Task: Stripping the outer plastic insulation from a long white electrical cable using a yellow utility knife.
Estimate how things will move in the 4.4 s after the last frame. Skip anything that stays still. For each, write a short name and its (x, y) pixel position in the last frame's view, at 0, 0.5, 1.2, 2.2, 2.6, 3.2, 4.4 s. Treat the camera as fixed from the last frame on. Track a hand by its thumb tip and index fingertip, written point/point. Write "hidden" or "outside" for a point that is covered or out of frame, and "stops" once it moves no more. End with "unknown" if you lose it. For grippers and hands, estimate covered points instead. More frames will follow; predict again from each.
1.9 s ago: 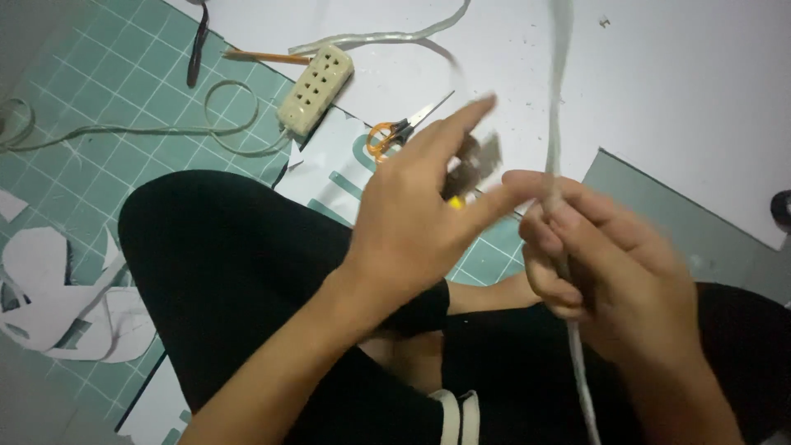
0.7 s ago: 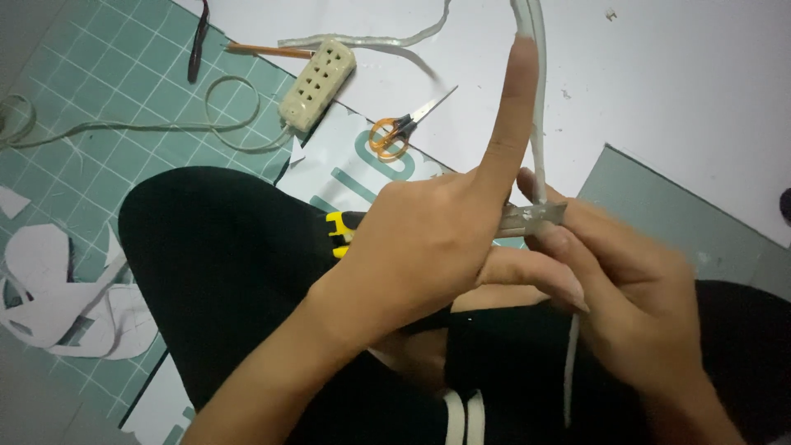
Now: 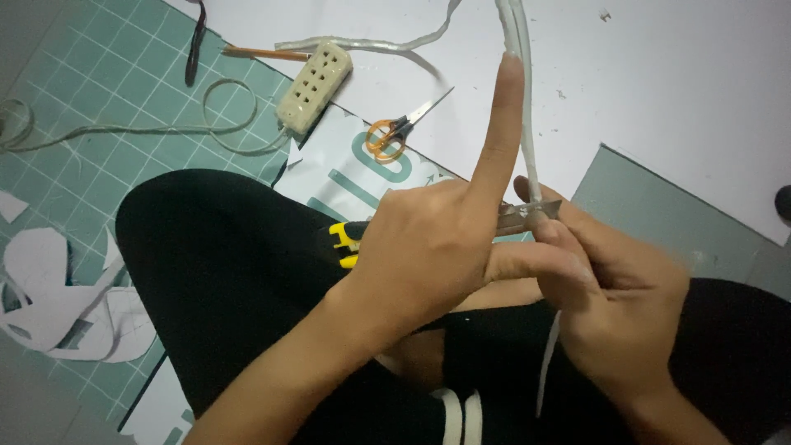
yellow and black utility knife: (439, 231) (440, 236) (439, 237) (443, 243) (437, 244) (418, 216) (487, 227)
long white cable: (528, 136) (526, 134) (529, 135) (533, 132) (534, 129) (522, 117) (517, 147)
left hand: (572, 266)/(499, 79) (587, 273)/(494, 77) (576, 271)/(497, 75) (601, 260)/(507, 84) (583, 266)/(513, 89) (496, 167)/(512, 153) (535, 239)/(514, 244)
right hand: (536, 239)/(529, 215) (537, 241)/(539, 186) (537, 239)/(534, 188) (546, 232)/(525, 251) (542, 243)/(523, 206) (553, 242)/(505, 211) (565, 149)/(511, 132)

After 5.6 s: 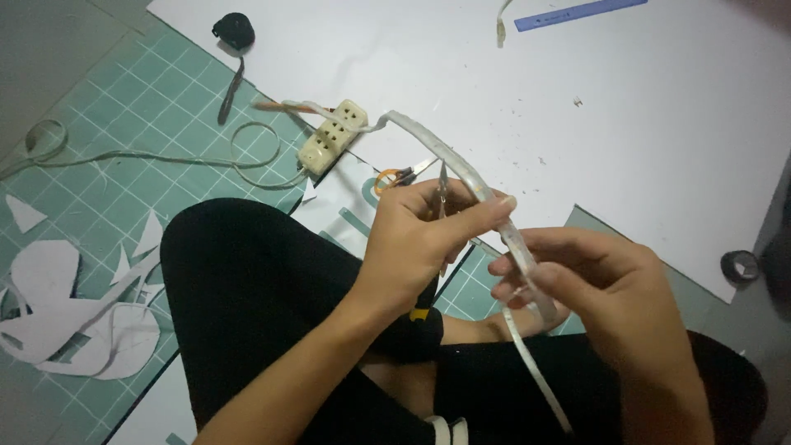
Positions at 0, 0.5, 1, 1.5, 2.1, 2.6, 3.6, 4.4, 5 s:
yellow and black utility knife: (434, 253) (397, 227) (414, 254) (378, 236) (402, 240) (413, 248) (413, 248) (420, 222) (385, 234)
long white cable: (492, 208) (493, 212) (583, 190) (608, 145) (528, 221) (518, 222) (520, 226) (524, 223) (538, 194)
left hand: (498, 207)/(493, 223) (407, 136)/(437, 132) (441, 169)/(469, 158) (354, 137)/(375, 123) (394, 144)/(410, 126) (406, 147)/(420, 133) (420, 149)/(433, 134) (491, 195)/(504, 169) (435, 175)/(439, 147)
right hand: (536, 267)/(518, 241) (571, 281)/(556, 263) (693, 208)/(673, 182) (730, 204)/(721, 166) (591, 242)/(583, 203) (566, 256)/(569, 199) (561, 252)/(574, 194) (565, 249)/(547, 238) (643, 245)/(631, 241)

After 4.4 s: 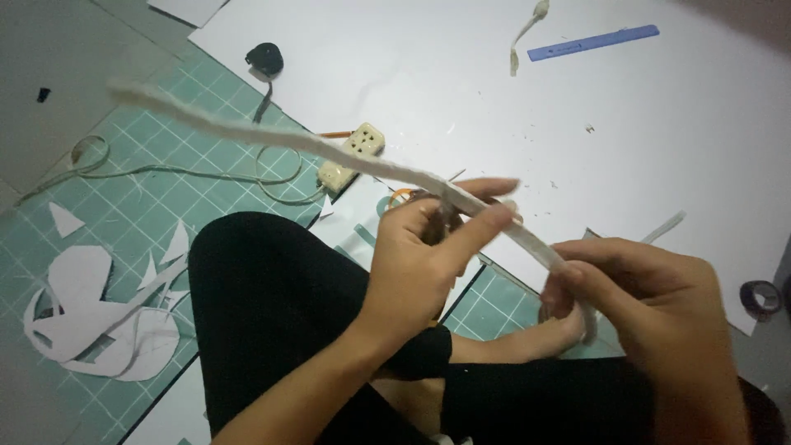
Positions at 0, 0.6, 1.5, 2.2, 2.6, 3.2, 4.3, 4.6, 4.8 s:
yellow and black utility knife: (433, 241) (398, 251) (376, 236) (402, 244) (412, 252) (422, 236) (460, 267) (469, 270) (469, 273)
long white cable: (531, 245) (545, 218) (591, 222) (584, 248) (544, 234) (533, 250) (538, 237) (550, 236) (553, 238)
left hand: (501, 217)/(513, 194) (448, 197)/(452, 171) (393, 149)/(409, 172) (432, 167)/(441, 181) (444, 172)/(452, 190) (445, 154)/(492, 173) (527, 261)/(515, 178) (538, 264)/(532, 177) (541, 270)/(535, 181)
right hand: (571, 272)/(554, 260) (647, 272)/(636, 267) (689, 255)/(674, 242) (606, 251)/(587, 232) (539, 251)/(527, 210) (556, 293)/(524, 273) (578, 283)/(513, 223) (568, 273)/(532, 219) (571, 278)/(534, 224)

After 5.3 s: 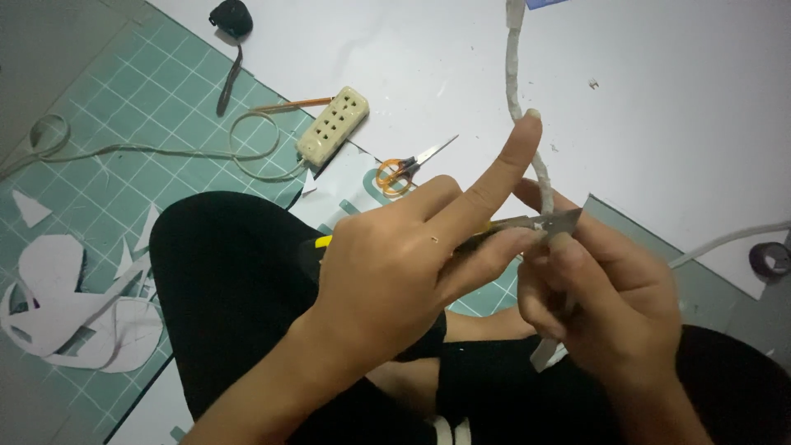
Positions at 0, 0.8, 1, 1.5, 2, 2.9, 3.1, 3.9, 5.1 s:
yellow and black utility knife: (447, 241) (458, 241) (461, 244) (469, 248) (462, 246) (474, 248) (474, 251) (481, 250) (483, 248)
long white cable: (546, 198) (561, 200) (561, 201) (577, 209) (561, 203) (573, 211) (576, 212) stops
left hand: (529, 231)/(524, 130) (551, 239)/(552, 137) (550, 244)/(549, 131) (566, 254)/(568, 143) (552, 240)/(554, 128) (570, 251)/(565, 126) (567, 251)/(559, 130) (577, 250)/(574, 133) (590, 260)/(547, 102)
right hand: (563, 246)/(524, 188) (579, 245)/(533, 230) (577, 252)/(531, 210) (591, 259)/(580, 320) (577, 251)/(546, 284) (591, 260)/(549, 213) (592, 261)/(553, 212) (597, 263)/(558, 301) (601, 260)/(561, 297)

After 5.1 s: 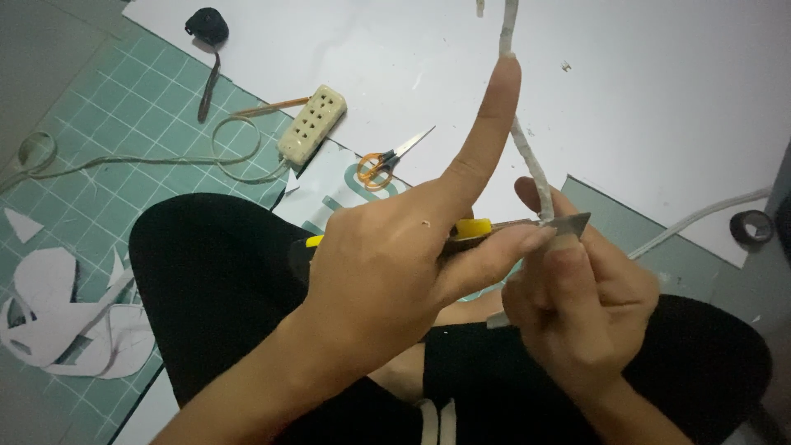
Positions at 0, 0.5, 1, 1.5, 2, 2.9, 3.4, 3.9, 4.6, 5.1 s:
yellow and black utility knife: (445, 240) (453, 240) (454, 237) (463, 240) (457, 235) (458, 231) (461, 231) (458, 235) stops
left hand: (554, 245)/(498, 84) (554, 232)/(506, 87) (533, 250)/(480, 70) (558, 281)/(499, 83) (560, 257)/(502, 92) (549, 255)/(518, 75) (557, 253)/(519, 90) (556, 258)/(520, 93) (557, 260)/(530, 99) (547, 252)/(525, 87)
right hand: (566, 245)/(530, 285) (567, 242)/(529, 186) (565, 247)/(536, 181) (551, 241)/(541, 182) (504, 243)/(538, 189) (556, 231)/(520, 172) (519, 235)/(531, 234) (556, 238)/(519, 165) (555, 237)/(522, 263) (553, 232)/(530, 160)

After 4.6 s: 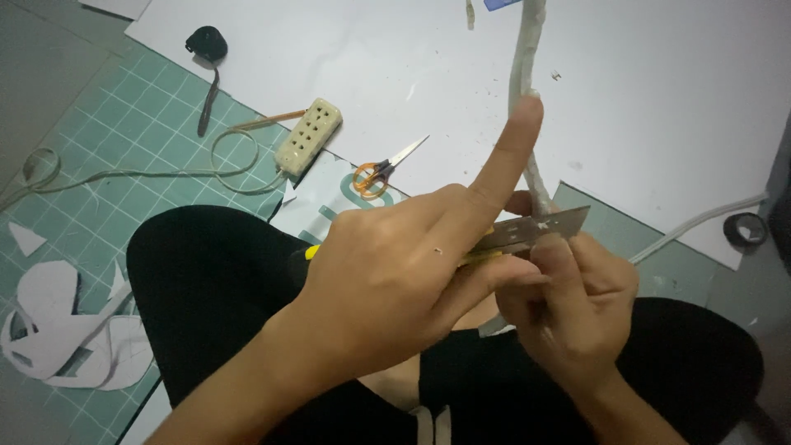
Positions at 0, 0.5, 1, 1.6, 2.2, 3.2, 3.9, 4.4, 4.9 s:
left hand: (546, 269)/(514, 115) (537, 261)/(509, 105) (550, 274)/(497, 94) (531, 267)/(501, 94) (537, 259)/(518, 102) (533, 253)/(514, 93) (536, 250)/(518, 91) (536, 252)/(532, 89) (534, 257)/(538, 95)
right hand: (546, 247)/(515, 273) (543, 242)/(520, 173) (546, 249)/(524, 197) (550, 247)/(512, 200) (511, 248)/(513, 227) (551, 239)/(509, 243) (544, 244)/(511, 210) (539, 244)/(525, 180) (549, 250)/(526, 193)

